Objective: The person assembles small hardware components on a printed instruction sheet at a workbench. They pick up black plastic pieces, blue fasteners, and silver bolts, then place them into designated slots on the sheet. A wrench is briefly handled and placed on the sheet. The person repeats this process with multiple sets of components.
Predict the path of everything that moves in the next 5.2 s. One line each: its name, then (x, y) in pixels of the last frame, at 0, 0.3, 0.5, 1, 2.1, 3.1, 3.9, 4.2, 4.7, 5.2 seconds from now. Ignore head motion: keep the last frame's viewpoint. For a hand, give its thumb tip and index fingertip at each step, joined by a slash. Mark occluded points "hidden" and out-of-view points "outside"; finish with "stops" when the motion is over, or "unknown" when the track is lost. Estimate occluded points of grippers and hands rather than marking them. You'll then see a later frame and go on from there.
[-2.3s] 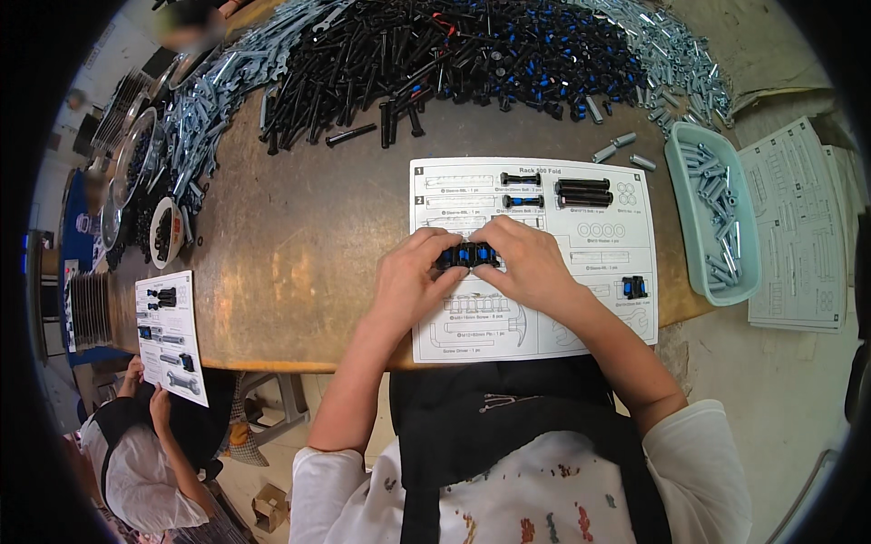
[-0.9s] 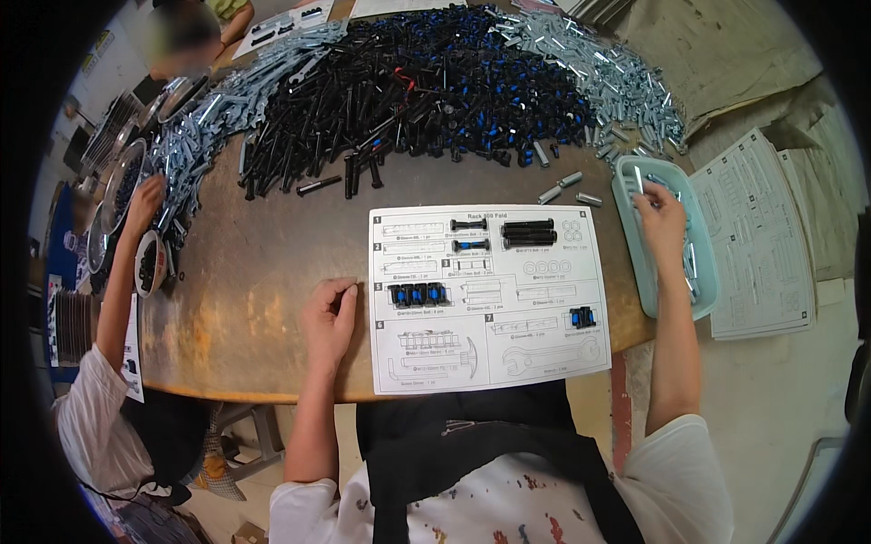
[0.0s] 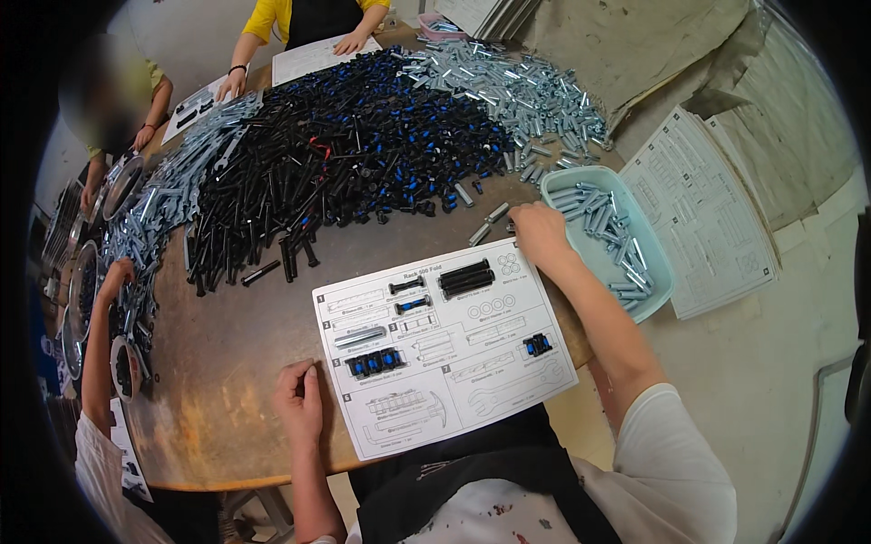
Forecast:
bunch of short silver sleeves: (504, 218) (486, 214) (491, 213) (425, 342) (433, 348) stops
pair of silver sleeves: hidden hidden hidden hidden (466, 193) (480, 335) (493, 329) stops
pair of silver sleeves: hidden hidden hidden hidden hidden hidden (527, 167) (521, 166) (518, 178) (483, 239)
right hand: (515, 228)/(509, 223) (504, 208)/(500, 204) (499, 210)/(498, 204) (445, 344)/(442, 336) (472, 199)/(473, 187) (491, 338)/(488, 326) (531, 179)/(527, 162) (525, 181)/(523, 166) (520, 175)/(519, 169) (496, 247)/(484, 236)

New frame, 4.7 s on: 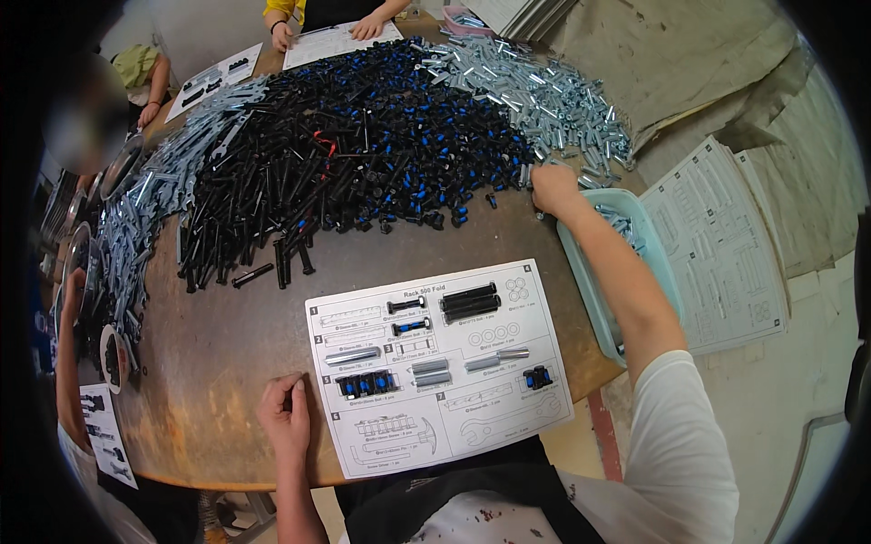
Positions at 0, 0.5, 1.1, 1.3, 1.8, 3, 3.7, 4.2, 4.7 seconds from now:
silver wrench: hidden hidden hidden hidden hidden hidden hidden (157, 321) (145, 338)
silver wrench: hidden hidden hidden hidden hidden hidden hidden (176, 289) (167, 309)
pair of silver sleeves: (536, 190) (495, 262) (470, 395) (473, 393) (485, 391) stops
left hand: (297, 384)/(298, 378) (297, 383)/(297, 377) (438, 411)/(438, 394) (465, 405)/(463, 393) (476, 370)/(479, 353) (157, 285)/(140, 279) (145, 286)/(141, 271) (174, 319)/(170, 302) (104, 345)/(110, 328)
right hand: (539, 189)/(539, 182) (509, 273)/(497, 259) (506, 391)/(497, 383) (500, 395)/(493, 389) (516, 354)/(512, 343) (500, 379)/(496, 372) (472, 390)/(467, 382) (467, 408)/(460, 401) (349, 408)/(335, 390)

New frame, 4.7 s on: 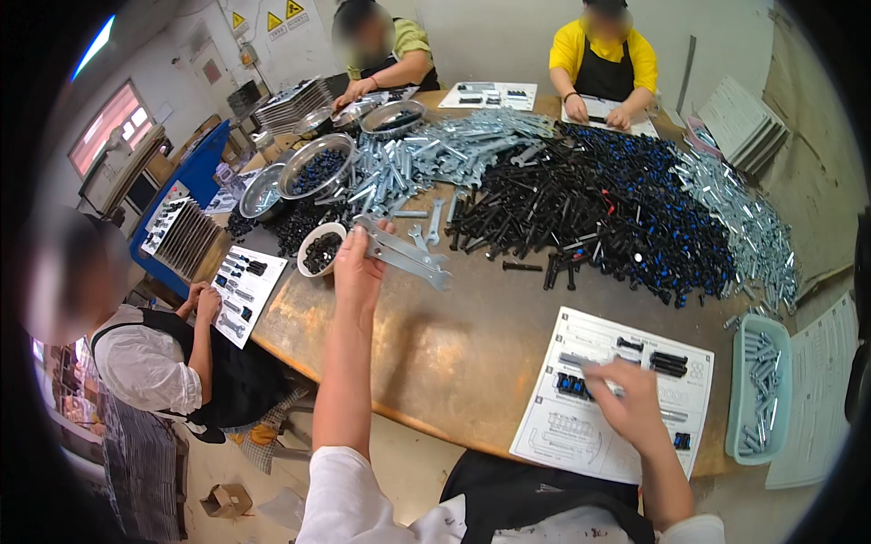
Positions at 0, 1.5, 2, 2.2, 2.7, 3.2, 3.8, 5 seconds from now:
printed instruction sheet: (619, 400) (619, 400) (619, 400) (619, 400) (619, 400) (619, 400) (613, 401) (372, 380)
silver wrench: (404, 254) (564, 400) (598, 408) (656, 451) (631, 462) (640, 465) (366, 430) (366, 430)
silver wrench: (401, 262) (379, 261) stops
left hand: (359, 232)/(371, 225) (541, 373)/(577, 373) (588, 400)/(614, 394) (606, 443)/(614, 434) (610, 471)/(614, 448) (608, 475)/(612, 449) (517, 471)/(517, 475) (302, 415)/(308, 406)
right hand: (586, 384)/(585, 366) (581, 396)/(591, 371) (620, 438)/(622, 414) (671, 466)/(669, 452) (660, 473)/(659, 459) (674, 478)/(680, 458) (714, 352)/(713, 347) (471, 328)/(467, 325)

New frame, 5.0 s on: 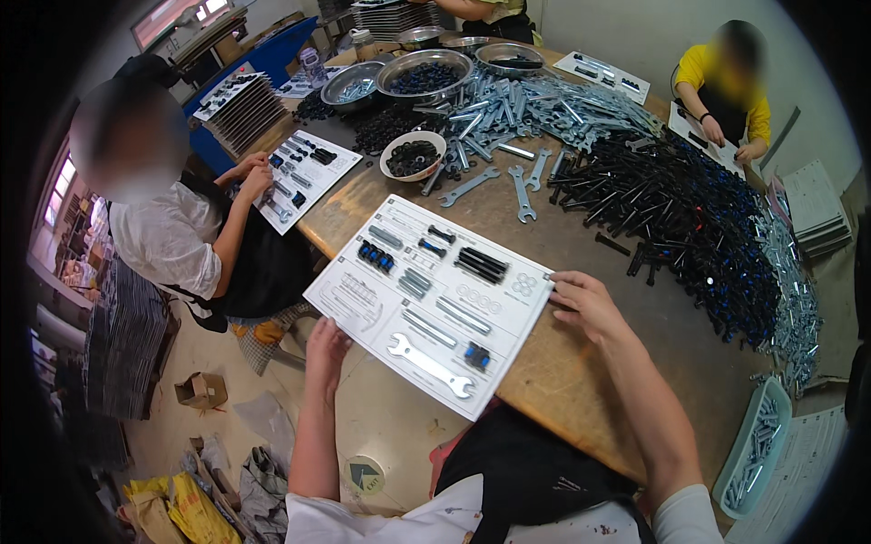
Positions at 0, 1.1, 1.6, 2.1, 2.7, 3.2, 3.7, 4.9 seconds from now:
printed instruction sheet: (430, 302) hidden hidden hidden hidden hidden (413, 259) (413, 259)
stack of instruction sheets: (806, 483) (806, 483) (797, 481) (797, 487) (793, 481) hidden (757, 379) (642, 402)
left hand: (331, 319)/(341, 311) (851, 222)/(846, 216) unknown

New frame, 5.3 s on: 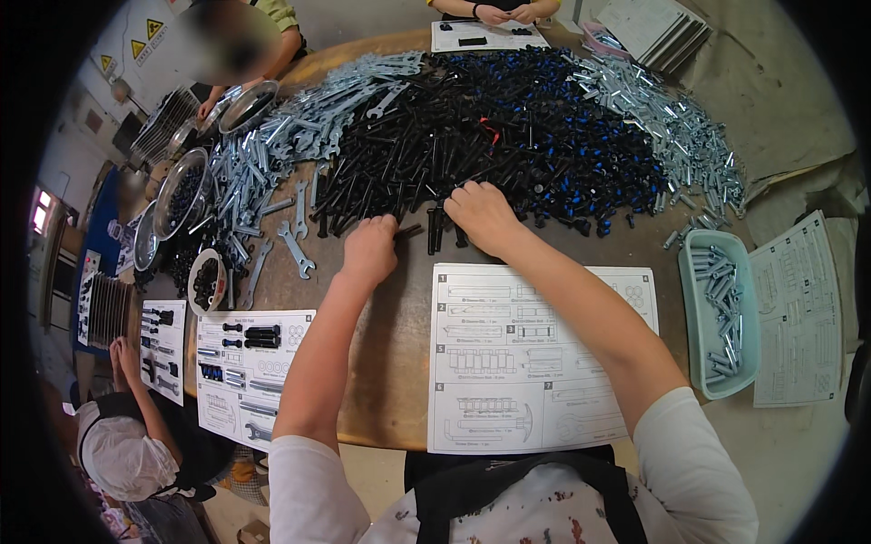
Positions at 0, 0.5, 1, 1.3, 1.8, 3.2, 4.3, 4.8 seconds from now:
bunch of long black bolts: (446, 222) (454, 227) (590, 246) (625, 302) (620, 306) (637, 299) stops
left hand: (389, 242)/(392, 234) (415, 242)/(423, 240) (435, 246)/(430, 237) (581, 312)/(580, 305) (576, 300)/(572, 285) (577, 317)/(574, 286) (515, 295)/(516, 284) (522, 296)/(519, 287)
right hand: (464, 217)/(459, 214) (456, 237)/(470, 230) (589, 257)/(594, 249) (626, 297)/(628, 289) (620, 288)/(615, 278) (613, 312)/(621, 263) (548, 294)/(545, 283) (544, 295)/(543, 283)

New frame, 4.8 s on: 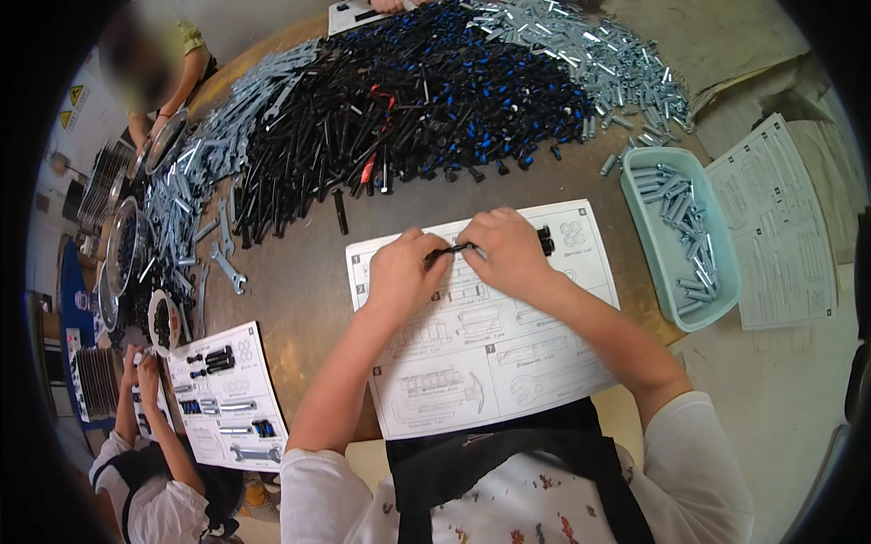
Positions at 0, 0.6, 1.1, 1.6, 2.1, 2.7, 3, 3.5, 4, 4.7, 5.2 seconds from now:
short black bolt: hidden (474, 177) (446, 278) stops
short black bolt: hidden (501, 167) (470, 269) stops
short black and blue bolt: hidden hidden hidden hidden (445, 169) (432, 327) stops
short black and blue bolt: hidden hidden hidden hidden (525, 160) (433, 310) (423, 325) (427, 332) stops
short black and blue bolt: hidden hidden hidden hidden hidden hidden hidden hidden (428, 179) (420, 325) (425, 336)
short black and blue bolt: hidden hidden hidden hidden hidden hidden hidden (471, 145) (462, 182) (428, 264) (411, 325)
left hand: (445, 259)/(440, 249) (474, 184)/(468, 177) (448, 287)/(443, 275) (449, 275)/(443, 262) (443, 177)/(433, 172) (439, 341)/(420, 327) (440, 346)/(419, 340) (419, 288)/(407, 293) (430, 190)/(421, 170) (422, 333)/(408, 329) (423, 352)/(417, 341)
right hand: (469, 252)/(465, 240) (498, 173)/(506, 169) (479, 275)/(481, 265) (483, 259)/(483, 244) (520, 169)/(531, 158) (445, 304)/(439, 296) (432, 319)/(427, 311) (466, 163)/(468, 140) (468, 190)/(465, 181) (433, 273)/(427, 261) (416, 325)/(411, 319)

